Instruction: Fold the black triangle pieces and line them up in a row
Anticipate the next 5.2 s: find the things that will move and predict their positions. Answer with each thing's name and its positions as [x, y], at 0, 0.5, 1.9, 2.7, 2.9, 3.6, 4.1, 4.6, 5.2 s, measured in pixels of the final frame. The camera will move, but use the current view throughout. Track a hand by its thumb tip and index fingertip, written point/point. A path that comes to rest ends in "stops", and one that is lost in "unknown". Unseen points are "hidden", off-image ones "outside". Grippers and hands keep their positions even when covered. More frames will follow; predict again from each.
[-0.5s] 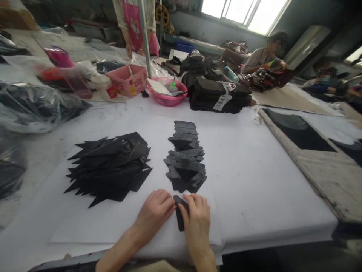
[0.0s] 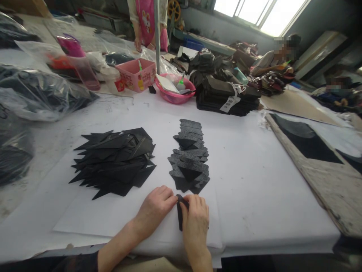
black triangle piece: [182, 211] [181, 213] [180, 213] [180, 214] [180, 214] [173, 208] [176, 210] [177, 211] [179, 212]
left hand: [175, 200]/[175, 202] [177, 198]/[173, 203] [175, 200]/[178, 200] [174, 201]/[178, 199] [175, 200]/[179, 197] [170, 197]/[175, 193] [170, 199]/[177, 194] [172, 201]/[179, 197] [173, 203]/[180, 198]
right hand: [182, 200]/[184, 199] [185, 204]/[182, 201] [185, 207]/[179, 201] [186, 207]/[179, 201] [185, 207]/[179, 201] [178, 198]/[173, 195] [184, 206]/[180, 203] [185, 208]/[180, 202] [191, 215]/[185, 210]

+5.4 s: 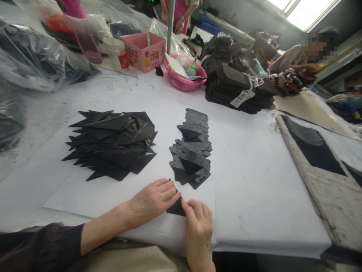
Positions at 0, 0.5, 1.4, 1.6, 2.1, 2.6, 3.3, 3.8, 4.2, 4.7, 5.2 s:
black triangle piece: [176, 204] [179, 205] [179, 203] [177, 199] [177, 198] [177, 198] [177, 197] [176, 197] [177, 198] [170, 207] [182, 227]
left hand: [173, 198]/[181, 194] [174, 199]/[182, 195] [179, 207]/[186, 203] [181, 209]/[187, 206] [182, 211]/[188, 207] [182, 215]/[190, 211] [182, 216]/[191, 212] [182, 218]/[191, 214] [183, 216]/[191, 212] [182, 223]/[183, 222] [187, 225]/[185, 233]
right hand: [187, 208]/[182, 202] [191, 211]/[187, 208] [194, 218]/[188, 214] [194, 220]/[188, 214] [197, 223]/[190, 217] [197, 225]/[193, 220] [198, 227]/[192, 220] [198, 227]/[191, 219] [198, 224]/[195, 219] [193, 229]/[190, 231] [197, 235]/[195, 233]

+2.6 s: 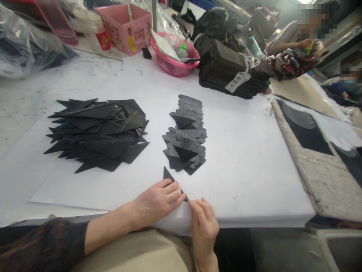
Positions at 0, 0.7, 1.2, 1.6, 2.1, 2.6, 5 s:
black triangle piece: [173, 184] [172, 183] [172, 184] [173, 184] [166, 193] [178, 209] hidden
left hand: [178, 200]/[186, 196] [178, 201]/[187, 197] [179, 202]/[187, 198] [179, 200]/[187, 197] [178, 207]/[180, 206] [182, 208]/[181, 215] unknown
right hand: [194, 208]/[189, 203] [195, 209]/[188, 203] [195, 210]/[187, 203] [195, 207]/[191, 202] [189, 212]/[187, 213] [193, 216]/[191, 215] unknown

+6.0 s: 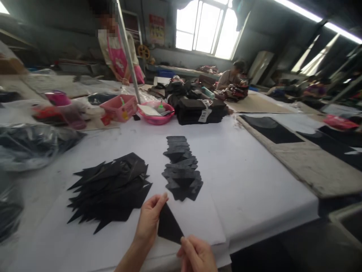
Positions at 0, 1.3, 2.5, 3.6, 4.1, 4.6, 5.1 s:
black triangle piece: [168, 224] [126, 177] [136, 181] stops
black triangle piece: hidden hidden [184, 184] [186, 227] [184, 229] stops
left hand: [168, 195]/[163, 206] [127, 179]/[126, 176] [156, 187]/[164, 182] [177, 216]/[177, 221] [175, 216]/[180, 212] [176, 217]/[179, 214] [175, 217]/[178, 216]
right hand: [181, 233]/[177, 257] [186, 215]/[186, 225] [187, 181]/[184, 181] [188, 222]/[185, 216] [188, 221]/[183, 218] stops

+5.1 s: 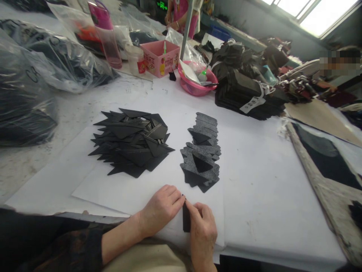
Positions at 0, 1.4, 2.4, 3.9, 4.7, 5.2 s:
black triangle piece: [187, 215] [179, 206] [180, 209] [183, 212] [182, 203] [182, 203]
left hand: [182, 200]/[184, 199] [175, 194]/[179, 190] [174, 197]/[181, 192] [178, 202]/[185, 198] [180, 201]/[185, 198] [181, 203]/[186, 199]
right hand: [192, 210]/[187, 201] [187, 201]/[180, 193] [191, 213]/[186, 200] [193, 218]/[188, 209] [190, 210]/[187, 204] [195, 217]/[189, 209]

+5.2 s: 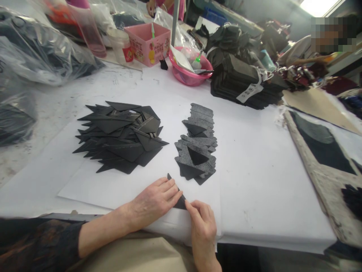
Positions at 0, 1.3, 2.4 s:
left hand: [176, 196]/[182, 192] [182, 204]/[188, 200] [184, 209]/[191, 205]
right hand: [192, 209]/[185, 202] [196, 215]/[191, 210] [198, 217]/[192, 212]

